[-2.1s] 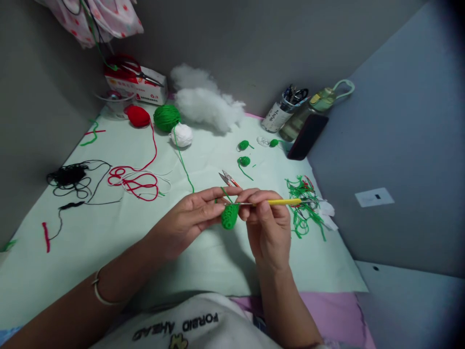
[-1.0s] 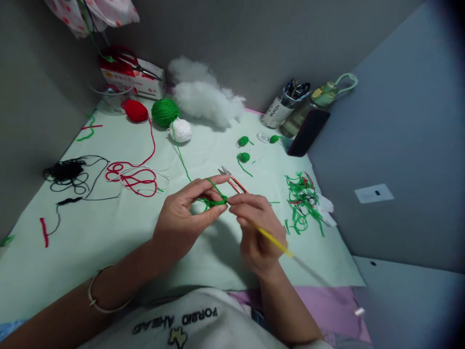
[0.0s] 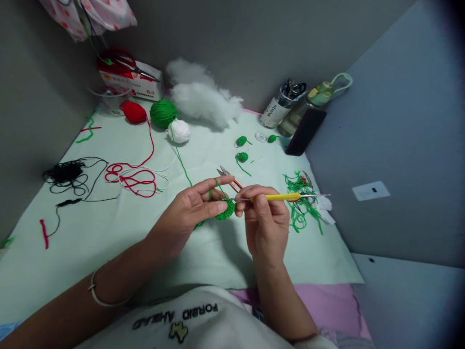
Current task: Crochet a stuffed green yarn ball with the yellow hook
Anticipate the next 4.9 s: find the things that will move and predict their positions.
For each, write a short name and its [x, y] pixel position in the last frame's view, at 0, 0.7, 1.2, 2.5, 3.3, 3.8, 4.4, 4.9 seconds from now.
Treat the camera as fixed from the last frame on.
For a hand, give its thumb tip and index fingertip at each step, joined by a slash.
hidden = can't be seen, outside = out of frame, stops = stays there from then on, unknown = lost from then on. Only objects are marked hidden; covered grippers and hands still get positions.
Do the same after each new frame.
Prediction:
yellow crochet hook: [280, 197] [277, 206] [255, 231] [280, 194] [283, 193] [276, 237] [292, 207] [295, 212]
small green crochet piece: [226, 209] [225, 211] [226, 212] [222, 211] [222, 207] [213, 207] [222, 206] [218, 203]
left hand: [232, 202]/[234, 178] [234, 205]/[229, 173] [232, 197]/[230, 169] [231, 200]/[236, 181] [231, 208]/[234, 179] [225, 205]/[229, 177] [230, 198]/[235, 182] [230, 195]/[236, 184]
right hand: [257, 193]/[245, 197] [242, 201]/[231, 198] [241, 200]/[232, 194] [259, 192]/[248, 196] [262, 192]/[250, 200] [242, 216]/[232, 210] [262, 200]/[249, 201] [255, 202]/[249, 198]

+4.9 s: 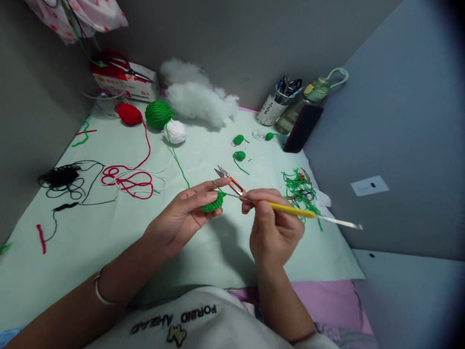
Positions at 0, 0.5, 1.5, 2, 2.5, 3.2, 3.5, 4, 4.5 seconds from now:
yellow crochet hook: [289, 209] [268, 187] [268, 194] [274, 189] [273, 225] [283, 203] [274, 207] [250, 241] [276, 201]
small green crochet piece: [213, 203] [222, 209] [221, 204] [218, 213] [214, 207] [219, 209] [219, 205] [215, 202] [225, 211]
left hand: [225, 195]/[231, 183] [221, 200]/[233, 186] [234, 211]/[235, 182] [223, 206]/[232, 184] [223, 206]/[228, 186] [225, 202]/[234, 184] [232, 205]/[230, 177] [230, 203]/[227, 174] [229, 201]/[240, 187]
right hand: [250, 201]/[243, 197] [253, 185]/[241, 193] [246, 192]/[237, 195] [256, 189]/[244, 196] [241, 212]/[228, 211] [257, 198]/[247, 200] [244, 200]/[234, 201] [231, 209]/[222, 203] [249, 194]/[237, 196]

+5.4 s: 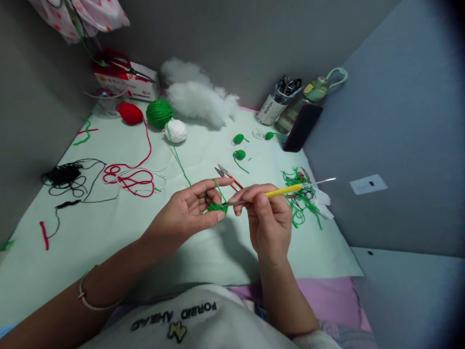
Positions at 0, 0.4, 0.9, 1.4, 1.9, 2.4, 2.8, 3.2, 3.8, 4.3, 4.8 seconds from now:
yellow crochet hook: [282, 191] [268, 235] [290, 206] [263, 232] [273, 193] [279, 196] [257, 256] [260, 247] [276, 225] [273, 230] [245, 234]
small green crochet piece: [218, 208] [212, 206] [218, 205] [219, 209] [227, 211] [217, 210] [205, 210] [204, 206] [217, 203] [197, 201] [216, 207]
left hand: [228, 211]/[233, 183] [225, 209]/[229, 181] [225, 199]/[233, 181] [227, 198]/[236, 187] [229, 207]/[238, 186] [226, 209]/[232, 186] [216, 205]/[233, 194] [216, 201]/[228, 183] [223, 197]/[230, 179] [211, 200]/[224, 180] [228, 199]/[231, 179]
right hand: [257, 192]/[243, 199] [237, 215]/[224, 214] [256, 202]/[243, 200] [240, 205]/[228, 201] [248, 192]/[237, 195] [250, 196]/[237, 201] [228, 223]/[218, 212] [230, 216]/[218, 210] [240, 210]/[228, 205] [243, 212]/[234, 206] [227, 209]/[215, 202]

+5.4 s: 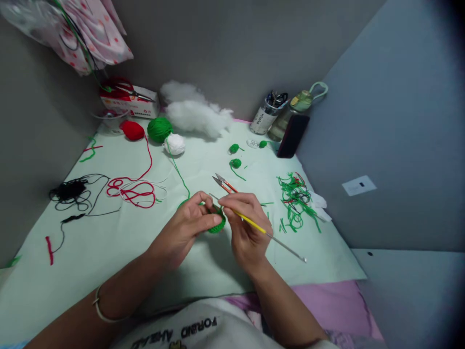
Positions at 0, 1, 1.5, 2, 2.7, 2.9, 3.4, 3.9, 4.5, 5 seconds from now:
yellow crochet hook: [251, 222] [221, 169] stops
small green crochet piece: [217, 222] [210, 187] [213, 181] [189, 200] [189, 200] [189, 200] [189, 200] [203, 187] [200, 191] [191, 184]
small tuft of white stuffing: hidden hidden hidden hidden [226, 113] [226, 107] [161, 174] [180, 199] [188, 205] [182, 202]
left hand: [229, 218]/[217, 213] [211, 184]/[208, 184] [173, 169]/[174, 161] [146, 173]/[149, 160] [212, 156]/[221, 150] [196, 119]/[194, 112] [174, 138]/[172, 156] [199, 181]/[197, 180] [203, 193]/[200, 190] [192, 185]/[187, 185]
right hand: [231, 203]/[221, 201] [209, 187]/[213, 186] [222, 184]/[217, 184] [225, 168]/[222, 168] [225, 107]/[227, 103] [229, 114]/[226, 109] [203, 184]/[193, 180] [210, 188]/[204, 183] [202, 190]/[202, 182] [208, 185]/[210, 197]

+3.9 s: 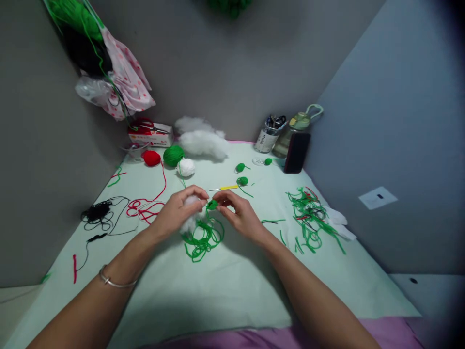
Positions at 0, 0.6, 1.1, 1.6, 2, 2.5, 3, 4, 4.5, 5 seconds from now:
small green crochet piece: [211, 206] [208, 209] [200, 203] [207, 207] [213, 208] [218, 216] [219, 201] hidden hidden hidden
small tuft of white stuffing: [190, 217] [198, 223] [192, 220] [199, 224] [200, 219] [208, 210] [196, 208] [210, 220] [203, 218] [205, 223]
left hand: [207, 199]/[205, 199] [211, 211]/[208, 208] [201, 203]/[196, 204] [209, 208]/[204, 213] [212, 211]/[206, 211] [203, 200]/[216, 201] [205, 203]/[201, 197] [212, 216]/[207, 211] [204, 216]/[200, 208] [213, 205]/[205, 211]
right hand: [218, 206]/[212, 201] [211, 208]/[210, 201] [215, 203]/[218, 214] [210, 213]/[211, 214] [217, 209]/[219, 217] [207, 219]/[215, 226] [221, 201]/[226, 211] [217, 211]/[211, 215] [206, 213]/[210, 218] [215, 214]/[216, 218]

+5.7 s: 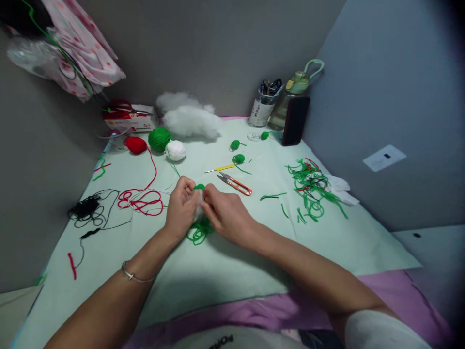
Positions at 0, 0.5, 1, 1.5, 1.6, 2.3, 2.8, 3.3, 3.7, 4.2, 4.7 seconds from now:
small green crochet piece: [200, 189] [199, 185] [207, 183] [201, 190] [204, 187] [202, 188] [206, 186] [209, 183] [202, 187] stops
small tuft of white stuffing: [198, 205] [198, 204] [203, 204] [200, 208] [201, 206] [200, 207] [205, 205] [207, 201] [205, 203] [208, 205] [204, 204]
right hand: [205, 201]/[203, 200] [208, 190]/[218, 198] [210, 191]/[219, 198] [207, 204]/[209, 203] [209, 197]/[214, 200] [207, 201]/[212, 202] [213, 194]/[217, 198] [212, 191]/[220, 197] [210, 196]/[214, 200] [212, 194]/[218, 199] [208, 197]/[216, 202]

